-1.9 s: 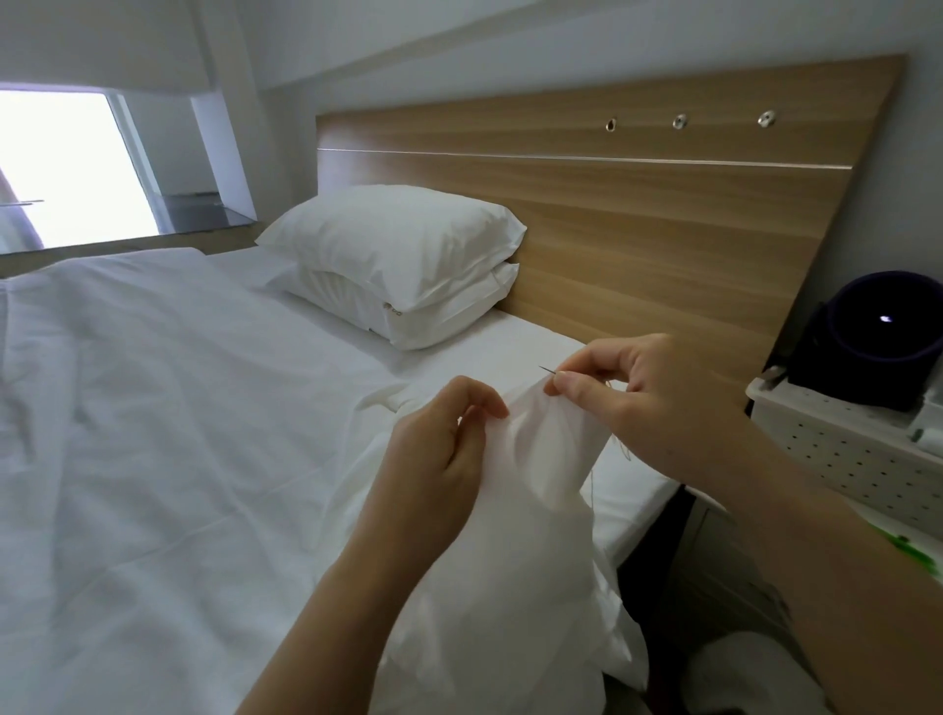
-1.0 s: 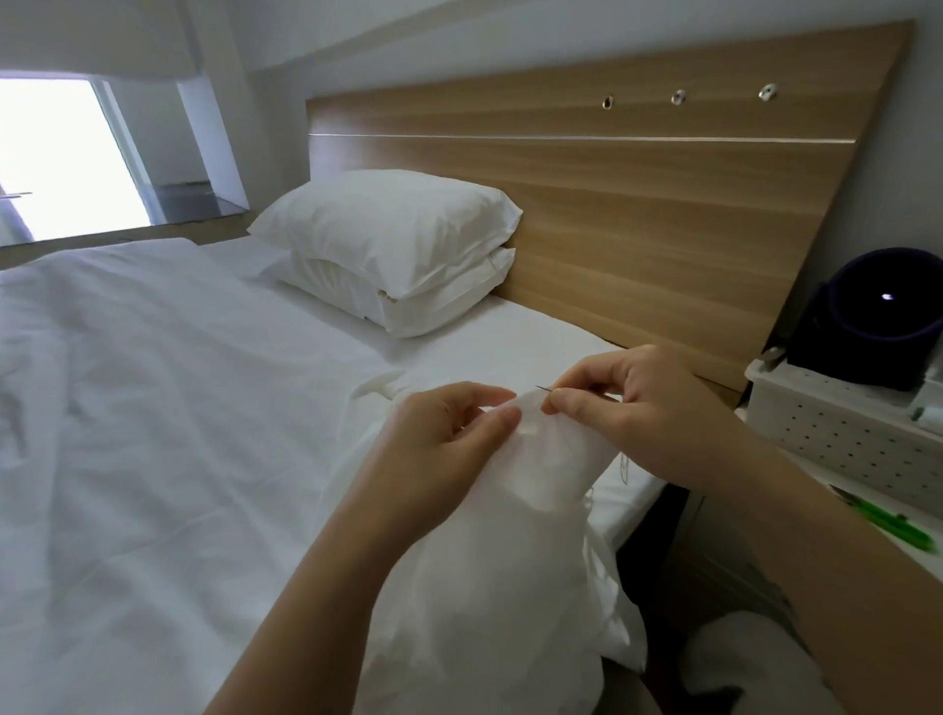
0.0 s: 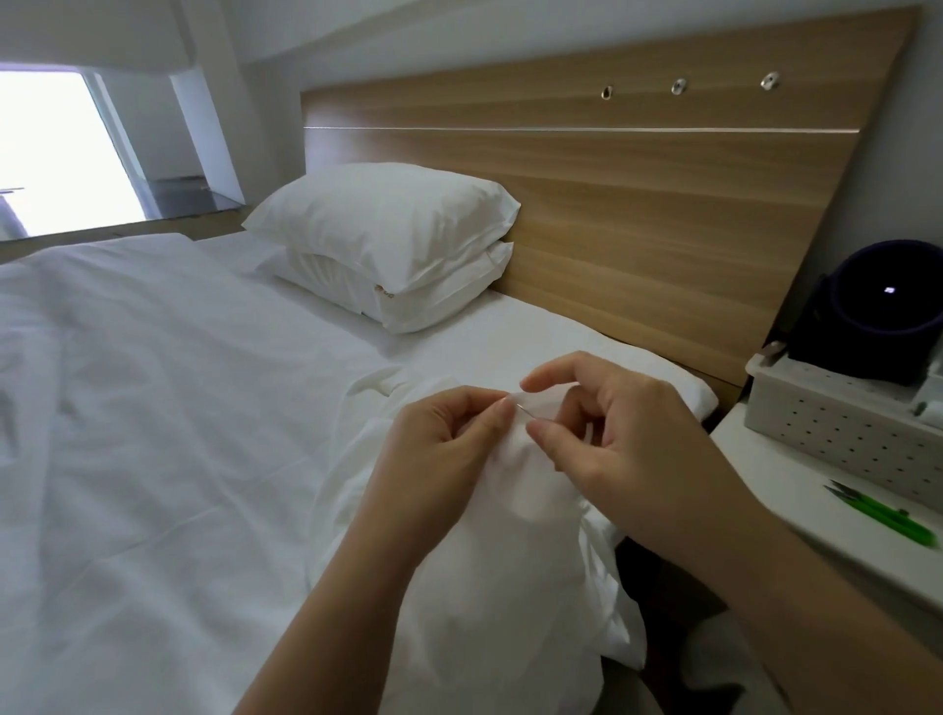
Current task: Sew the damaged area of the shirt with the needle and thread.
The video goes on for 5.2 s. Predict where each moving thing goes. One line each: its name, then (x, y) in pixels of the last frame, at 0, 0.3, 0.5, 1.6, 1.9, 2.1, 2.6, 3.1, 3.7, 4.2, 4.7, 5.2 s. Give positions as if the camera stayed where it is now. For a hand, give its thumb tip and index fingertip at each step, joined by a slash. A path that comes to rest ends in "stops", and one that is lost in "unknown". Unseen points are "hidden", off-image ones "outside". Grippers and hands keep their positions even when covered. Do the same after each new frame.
sewing needle with thread: (526, 411) (524, 407) (522, 407) (515, 409) (509, 401) (510, 410) (520, 405) (535, 396) (529, 353) (539, 327) (518, 346) (556, 321)
left hand: (508, 398)/(530, 398) (507, 397)/(532, 396) (508, 398)/(531, 395) (514, 408)/(524, 412) (498, 398)/(508, 399) (504, 401)/(520, 405) (519, 397)/(536, 403) (524, 398)/(539, 405) (519, 395)/(530, 401) (532, 442)/(534, 455) (549, 461)/(552, 459) (547, 453)/(549, 465)
right hand: (519, 418)/(509, 389) (522, 411)/(529, 389) (519, 410)/(526, 390) (508, 406)/(513, 380) (499, 408)/(511, 395) (498, 420)/(500, 412) (506, 407)/(523, 386) (518, 345)/(542, 402) (517, 355)/(519, 359) (541, 318)/(540, 333) (539, 382)/(534, 392) (544, 345)/(556, 337)

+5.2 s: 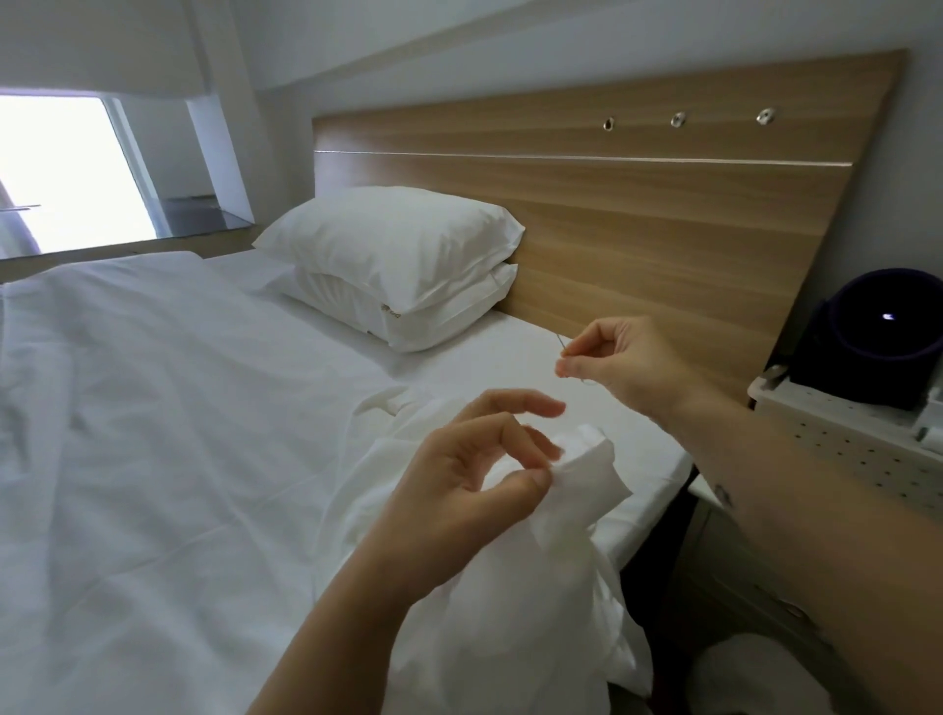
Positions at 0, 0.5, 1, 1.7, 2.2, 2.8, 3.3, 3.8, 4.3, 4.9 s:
sewing needle with thread: (563, 346) (588, 373) (598, 373) (502, 369) (555, 339) (541, 357) (550, 354) (564, 368) (560, 338) (555, 340)
left hand: (558, 479)/(560, 490) (545, 481)/(545, 488) (559, 479)/(560, 483) (514, 413)/(516, 431) (488, 416)/(503, 408) (482, 434)/(510, 456) (548, 430)/(510, 478) (548, 462)/(523, 483) (492, 424)/(479, 455) (574, 386)/(562, 353)
right hand: (551, 369)/(562, 362) (596, 383)/(600, 388) (600, 388)/(607, 392) (508, 382)/(521, 392) (553, 347)/(564, 360) (551, 371)/(558, 379) (559, 368)/(567, 376) (573, 381)/(576, 386) (573, 350)/(582, 360) (571, 347)/(578, 351)

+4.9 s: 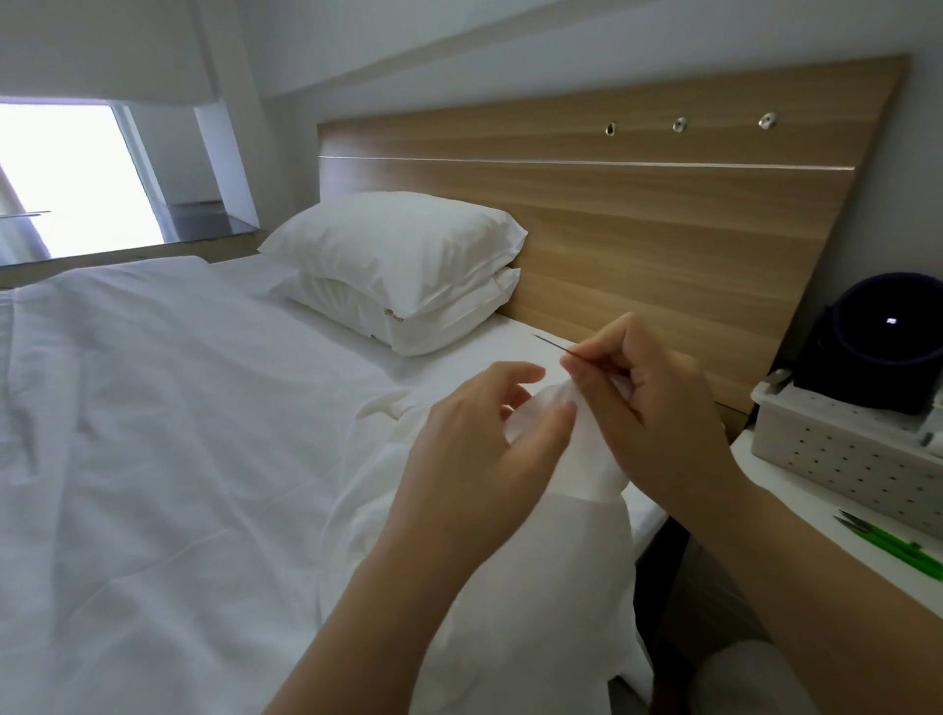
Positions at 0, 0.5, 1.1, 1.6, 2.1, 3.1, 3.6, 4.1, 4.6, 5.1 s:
white shirt: (523, 568) (534, 564) (518, 613) (516, 608) (518, 606) (522, 603) (522, 603) (518, 595) (525, 586) (534, 590)
sewing needle with thread: (554, 345) (563, 355) (605, 390) (573, 481) (585, 482) (579, 483) (573, 480) (567, 485) (601, 384) (590, 357)
left hand: (573, 391)/(562, 359) (548, 401)/(570, 424) (576, 498)/(591, 520) (569, 486)/(583, 506) (569, 488)/(586, 503) (578, 494)/(592, 507) (575, 490)/(587, 500) (558, 471)/(570, 491) (548, 451)/(555, 478) (560, 462)/(552, 478)
right hand: (570, 352)/(577, 357) (582, 358)/(582, 364) (612, 415)/(595, 420) (583, 474)/(579, 486) (595, 474)/(586, 488) (596, 474)/(578, 487) (576, 482)/(569, 483) (573, 447)/(553, 437) (600, 355)/(610, 366) (607, 363)/(609, 369)

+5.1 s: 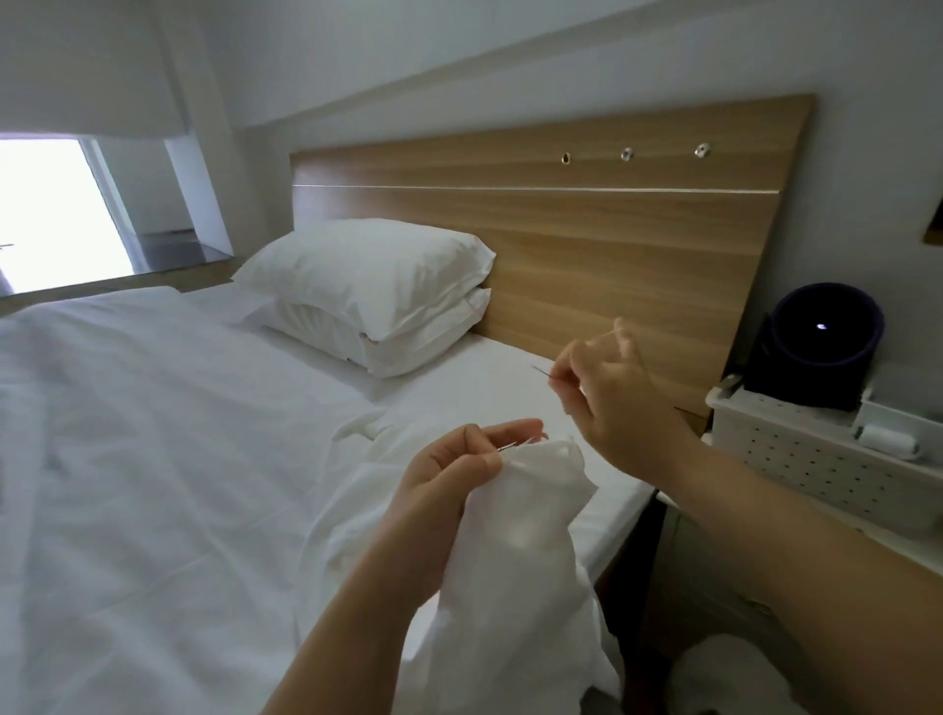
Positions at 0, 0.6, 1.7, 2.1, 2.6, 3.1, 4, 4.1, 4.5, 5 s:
white shirt: (486, 582) (490, 583) (492, 575) (490, 576) (484, 578) (477, 580) (496, 565) (498, 566) (490, 591) (485, 578)
sewing needle with thread: (544, 372) (596, 351) (495, 407) (482, 411) (573, 364) (595, 370) (589, 250) (568, 279) (500, 417) (515, 390)
left hand: (507, 466)/(501, 481) (535, 507)/(521, 521) (532, 487)/(530, 490) (525, 486)/(527, 487) (497, 472)/(494, 484) (482, 472)/(469, 486) (495, 444)/(493, 462) (498, 438)/(495, 457) (485, 441)/(498, 458) (478, 442)/(494, 442)
right hand: (559, 376)/(561, 382) (609, 348)/(605, 357) (505, 406)/(510, 415) (497, 432)/(504, 430) (574, 354)/(579, 354) (600, 349)/(600, 353) (551, 224)/(562, 218) (539, 266)/(548, 264) (502, 439)/(515, 436) (514, 410)/(528, 408)

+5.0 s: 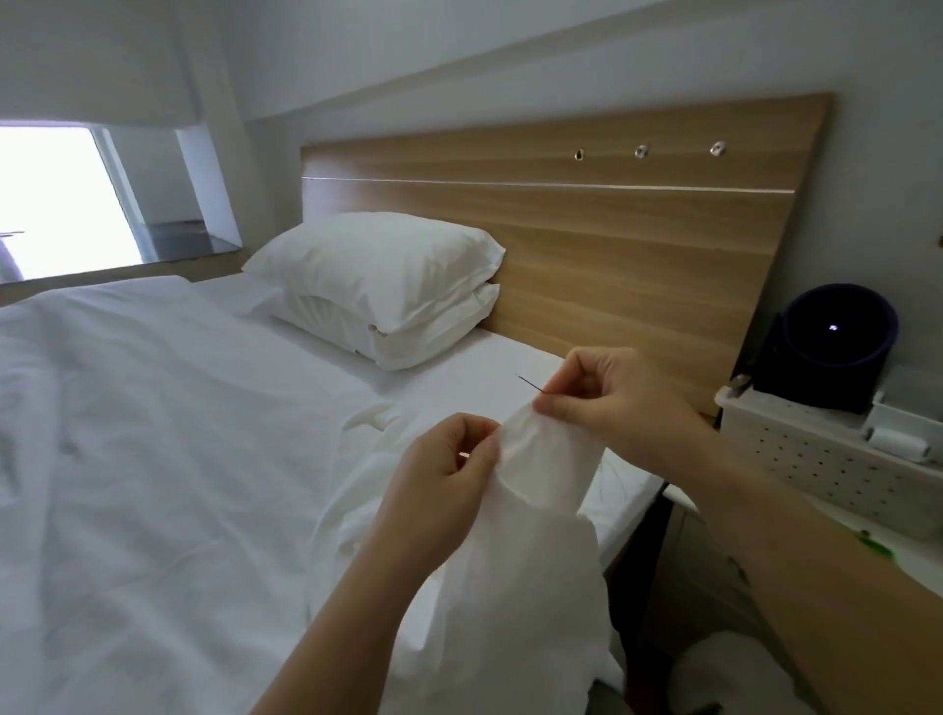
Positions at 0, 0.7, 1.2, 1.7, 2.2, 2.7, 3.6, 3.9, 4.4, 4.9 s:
white shirt: (498, 568) (518, 562) (535, 552) (544, 551) (527, 554) (470, 475) (456, 595) (459, 587) (462, 578) (478, 572)
sewing needle with thread: (530, 383) (524, 348) (546, 328) (545, 331) (544, 337) (530, 226) (548, 410) (545, 400) (513, 395) (509, 395)
left hand: (492, 434)/(509, 435) (532, 456)/(522, 466) (511, 457)/(502, 483) (517, 442)/(505, 477) (485, 476)/(471, 507) (340, 219)/(355, 234) (419, 447)/(397, 482) (417, 464)/(379, 494) (414, 466)/(430, 413) (497, 426)/(490, 435)
right hand: (529, 404)/(543, 402) (518, 362)/(535, 363) (540, 342)/(556, 346) (541, 340)/(552, 344) (540, 340)/(551, 348) (548, 222)/(555, 234) (555, 418)/(564, 426) (550, 409)/(562, 415) (522, 402)/(533, 406) (517, 402)/(527, 403)

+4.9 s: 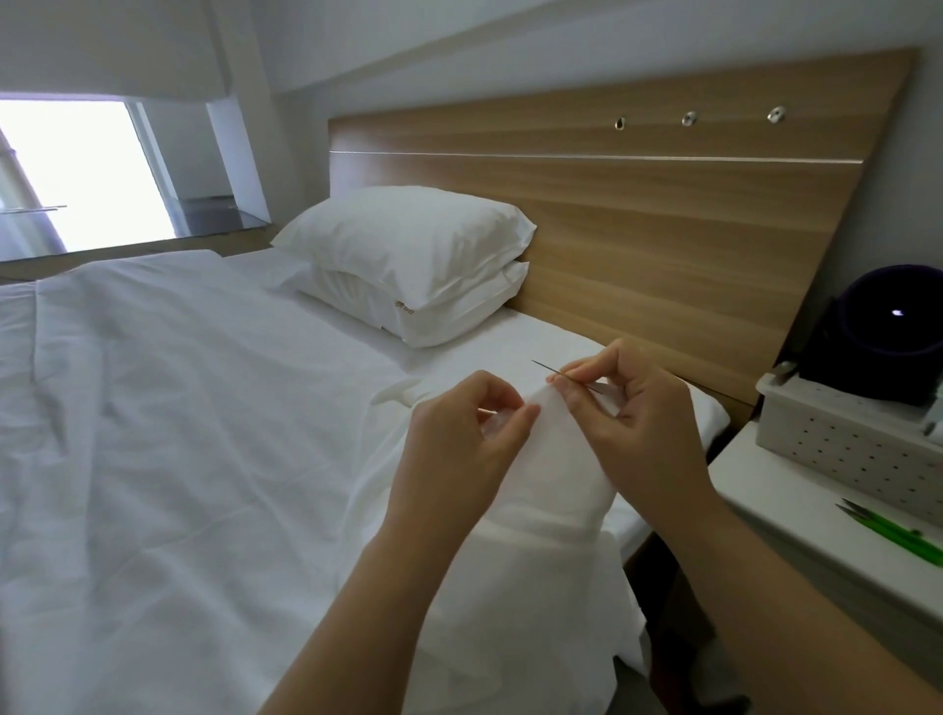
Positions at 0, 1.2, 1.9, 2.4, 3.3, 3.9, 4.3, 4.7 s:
sewing needle with thread: (550, 369) (569, 370) (539, 408) (541, 425) (534, 424) (524, 426) (534, 420) (578, 329)
left hand: (534, 401)/(528, 410) (529, 413)/(540, 428) (530, 410)/(541, 413) (525, 410)/(539, 409) (520, 412)/(525, 417) (517, 415)/(528, 418) (522, 422)/(534, 419) (539, 432)/(546, 441)
right hand: (556, 376)/(569, 378) (571, 382)/(578, 389) (541, 424)/(532, 426) (541, 432)/(537, 433) (527, 426)/(540, 421) (515, 429)/(513, 429) (511, 390)/(523, 421) (579, 308)/(570, 323)

